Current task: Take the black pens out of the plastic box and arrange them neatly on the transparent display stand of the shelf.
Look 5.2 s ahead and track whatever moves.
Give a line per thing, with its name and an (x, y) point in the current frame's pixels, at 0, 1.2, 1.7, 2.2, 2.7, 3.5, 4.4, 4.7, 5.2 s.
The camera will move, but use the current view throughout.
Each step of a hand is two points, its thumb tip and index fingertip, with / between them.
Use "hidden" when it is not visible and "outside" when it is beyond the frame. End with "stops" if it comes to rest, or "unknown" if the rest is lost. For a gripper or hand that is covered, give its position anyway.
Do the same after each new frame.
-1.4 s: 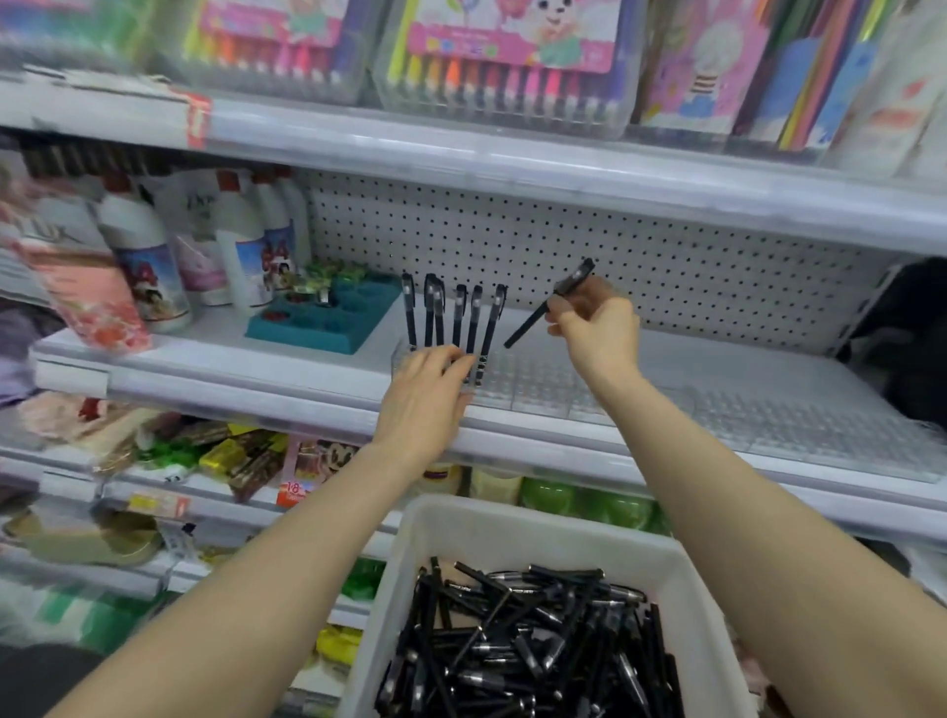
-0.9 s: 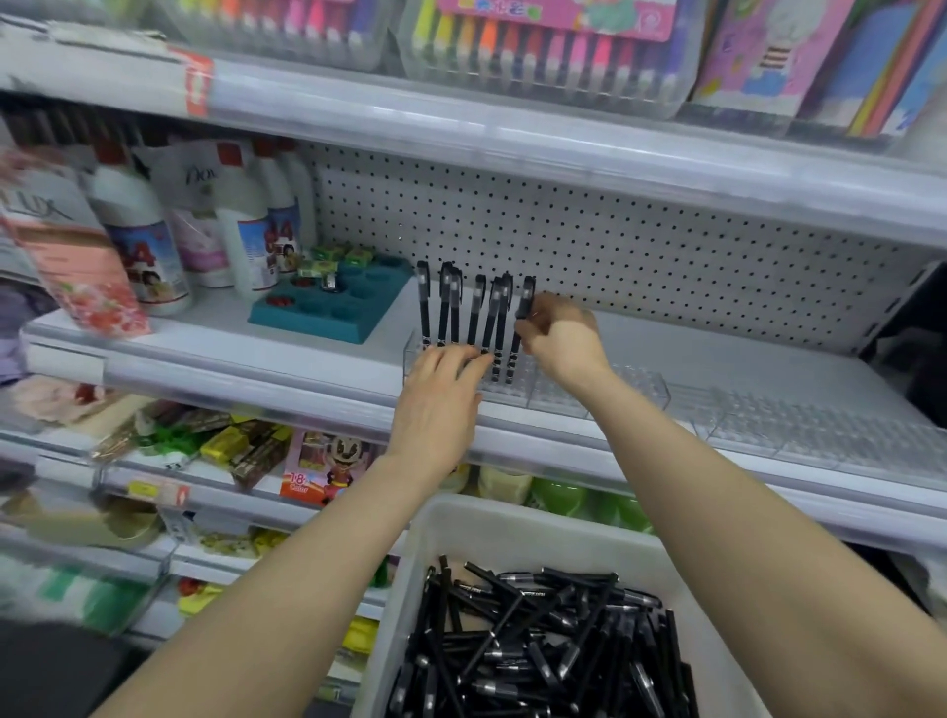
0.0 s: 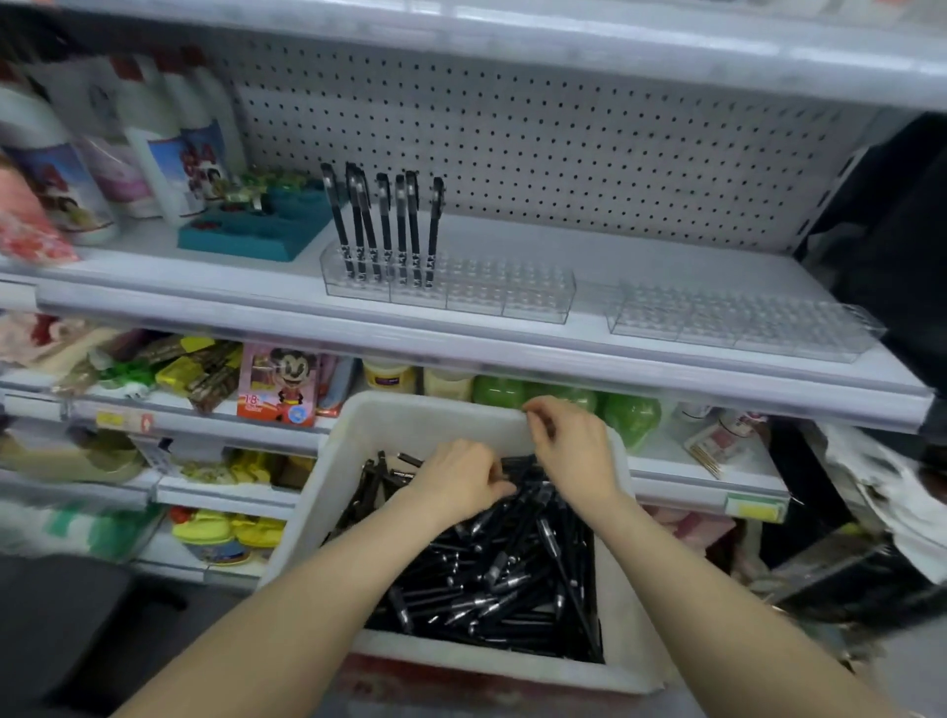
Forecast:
black capped pen: hidden (496, 278) (480, 197) (450, 231) stops
black capped pen: hidden hidden hidden hidden hidden hidden (501, 382) (510, 291) (480, 192)
left hand: (512, 485)/(495, 483) (430, 293)/(425, 286) (418, 290)/(421, 258) (411, 292)/(419, 264) (442, 325)/(451, 300) (462, 467)/(466, 464) (444, 390)/(450, 385) (457, 331)/(461, 311) (430, 306)/(433, 265)
right hand: (536, 418)/(525, 410) (518, 279)/(525, 277) (493, 185)/(501, 181) (453, 237)/(456, 231) (524, 343)/(520, 347) (533, 428)/(529, 432) (528, 381)/(529, 377) (508, 297)/(514, 289) (487, 191)/(486, 196)

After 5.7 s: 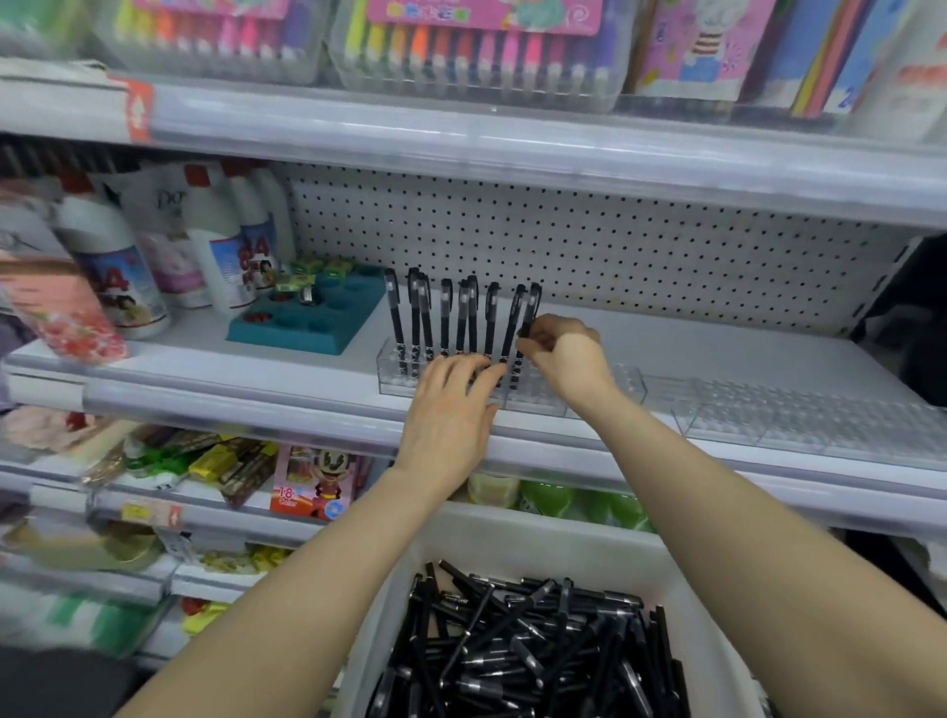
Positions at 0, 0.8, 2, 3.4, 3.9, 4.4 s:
black capped pen: hidden hidden (584, 388) (519, 334) stops
left hand: (489, 408)/(495, 365) (494, 593)/(476, 571) (526, 426)/(525, 417) (493, 415)/(494, 376) (516, 603)/(499, 598) (542, 558)/(543, 552)
right hand: (522, 339)/(526, 338) (574, 568)/(559, 564) (598, 390)/(613, 376) (574, 404)/(565, 397) (585, 600)/(589, 620) (560, 546)/(558, 556)

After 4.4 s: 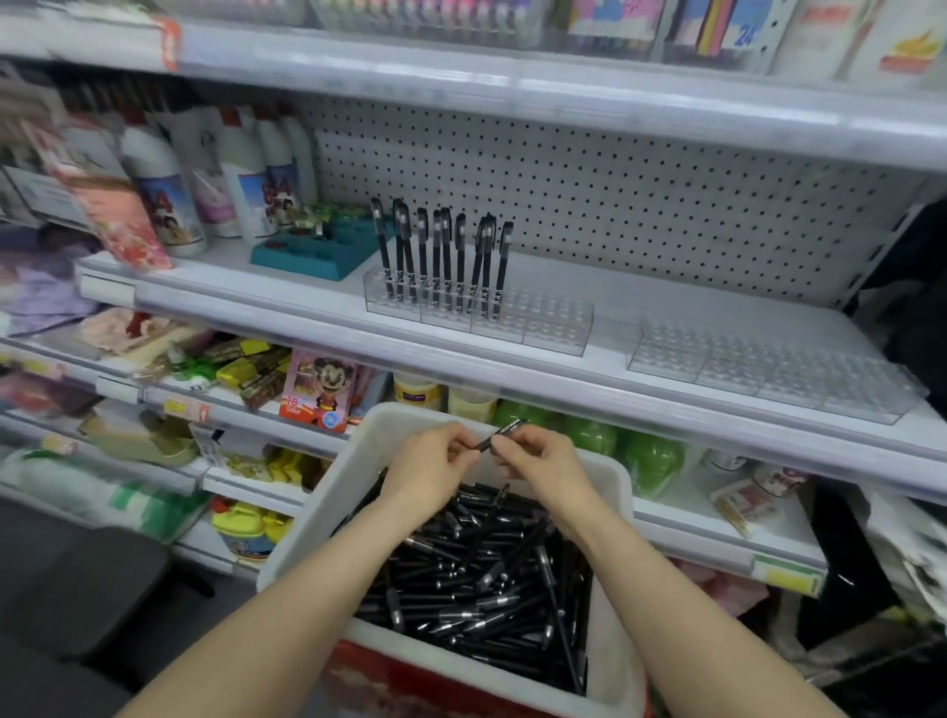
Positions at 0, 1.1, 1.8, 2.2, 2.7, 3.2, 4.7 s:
black capped pen: (491, 438) (534, 234) (516, 272) stops
black capped pen: hidden hidden hidden hidden hidden (486, 457) (532, 271)
left hand: (479, 450)/(480, 446) (422, 349)/(460, 297) (431, 336)/(465, 285) (468, 418)/(483, 412) (497, 512)/(480, 506) (497, 451)/(493, 448) (463, 334)/(475, 291)
right hand: (495, 442)/(493, 451) (544, 217)/(547, 219) (540, 289)/(531, 269) (516, 433)/(504, 425) (530, 482)/(517, 477) (498, 437)/(499, 452) (538, 262)/(541, 263)

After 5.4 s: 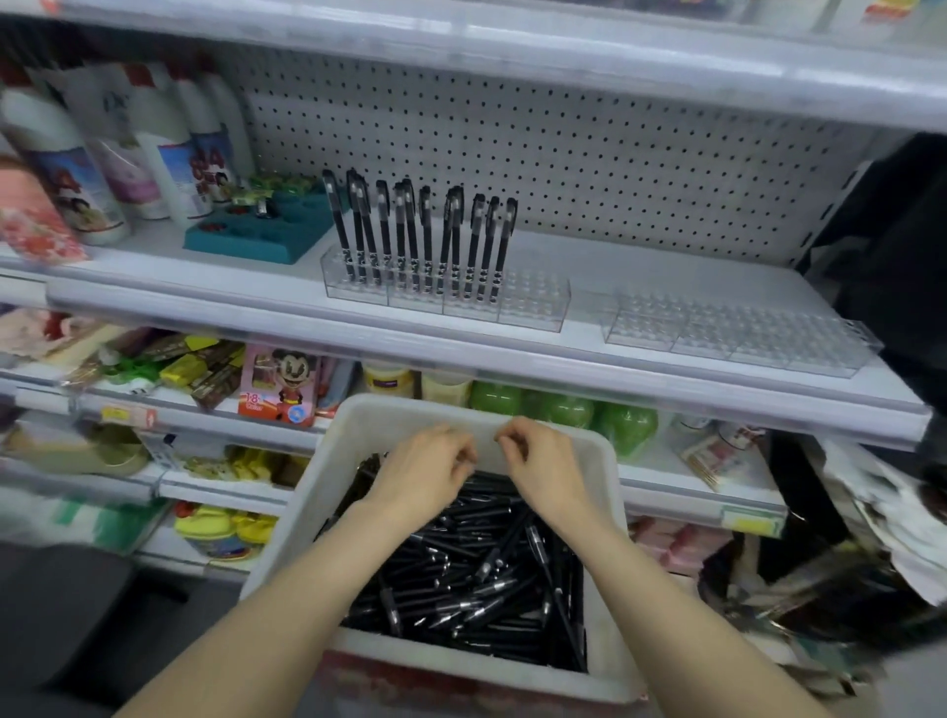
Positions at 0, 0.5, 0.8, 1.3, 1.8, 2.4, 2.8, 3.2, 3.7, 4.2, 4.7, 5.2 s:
black capped pen: hidden (482, 481) (477, 459) (502, 347) (537, 212) (508, 238) stops
black capped pen: hidden hidden hidden hidden hidden hidden hidden hidden (507, 386) (498, 352) (575, 265) (539, 228)
left hand: (470, 457)/(477, 451) (459, 477)/(457, 475) (441, 450)/(443, 457) (464, 374)/(470, 360) (420, 304)/(429, 267) (414, 301)/(428, 263) (415, 297)/(426, 262) (418, 300)/(429, 262) (420, 300)/(433, 259) (465, 355)/(476, 346) (457, 312)/(470, 275) (422, 308)/(431, 269)
right hand: (507, 443)/(496, 442) (518, 453)/(504, 453) (517, 440)/(504, 442) (495, 354)/(504, 349) (545, 203)/(547, 207) (536, 254)/(539, 251) (481, 480)/(475, 471) (490, 488)/(490, 482) (511, 371)/(515, 355) (509, 355)/(497, 343) (586, 261)/(585, 252) (541, 223)/(547, 230)

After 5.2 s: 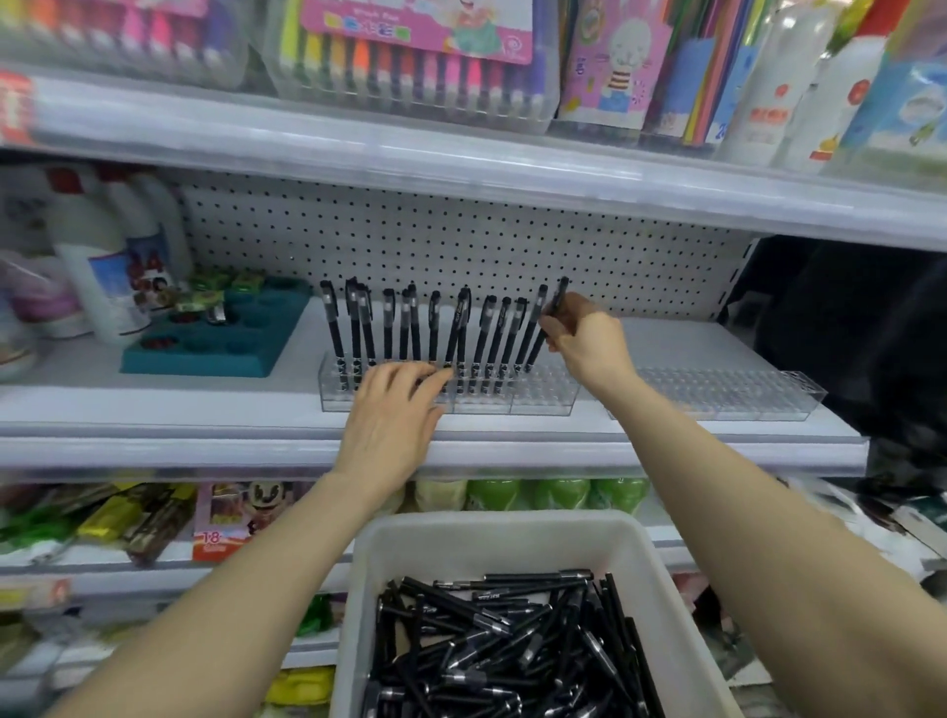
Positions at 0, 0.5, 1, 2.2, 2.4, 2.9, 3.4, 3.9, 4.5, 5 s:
black capped pen: (546, 321) (539, 338) stops
black capped pen: hidden hidden (461, 594) (589, 319) (567, 322) (551, 340) stops
black capped pen: hidden hidden hidden hidden hidden (451, 599) (451, 599) (454, 571) (588, 395) (595, 310)
left hand: (435, 411)/(440, 370) (433, 404)/(436, 367) (429, 405)/(435, 368) (432, 401)/(437, 367) (429, 401)/(436, 366) (426, 400)/(436, 367) (423, 401)/(435, 364) (421, 403)/(435, 365) (456, 401)/(457, 368) (460, 402)/(463, 370)
right hand: (547, 317)/(550, 322) (546, 346)/(550, 332) (455, 603)/(466, 597) (598, 298)/(596, 301) (568, 303)/(573, 308) (551, 353)/(551, 344) (476, 575)/(472, 572) (473, 576)/(479, 570) (596, 380)/(601, 380) (599, 290)/(595, 300)

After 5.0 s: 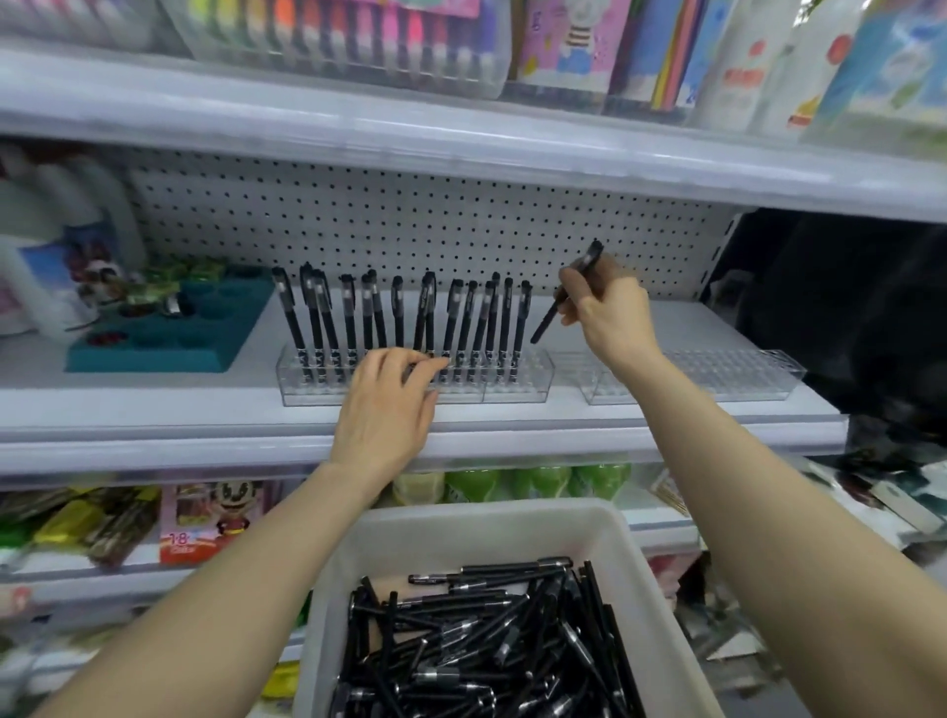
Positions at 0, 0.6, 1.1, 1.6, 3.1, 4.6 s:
black capped pen: (567, 292) (547, 304) (542, 325) stops
black capped pen: hidden hidden hidden hidden (337, 300) (292, 328)
left hand: (430, 392)/(433, 358) (426, 393)/(431, 357) (423, 393)/(432, 357) (428, 393)/(431, 356) (322, 385)/(304, 343) (309, 385)/(290, 335)
right hand: (571, 271)/(568, 281) (546, 283)/(549, 291) (540, 324)/(538, 325) (555, 516)/(531, 512) (340, 296)/(351, 288) (445, 579)/(430, 573)

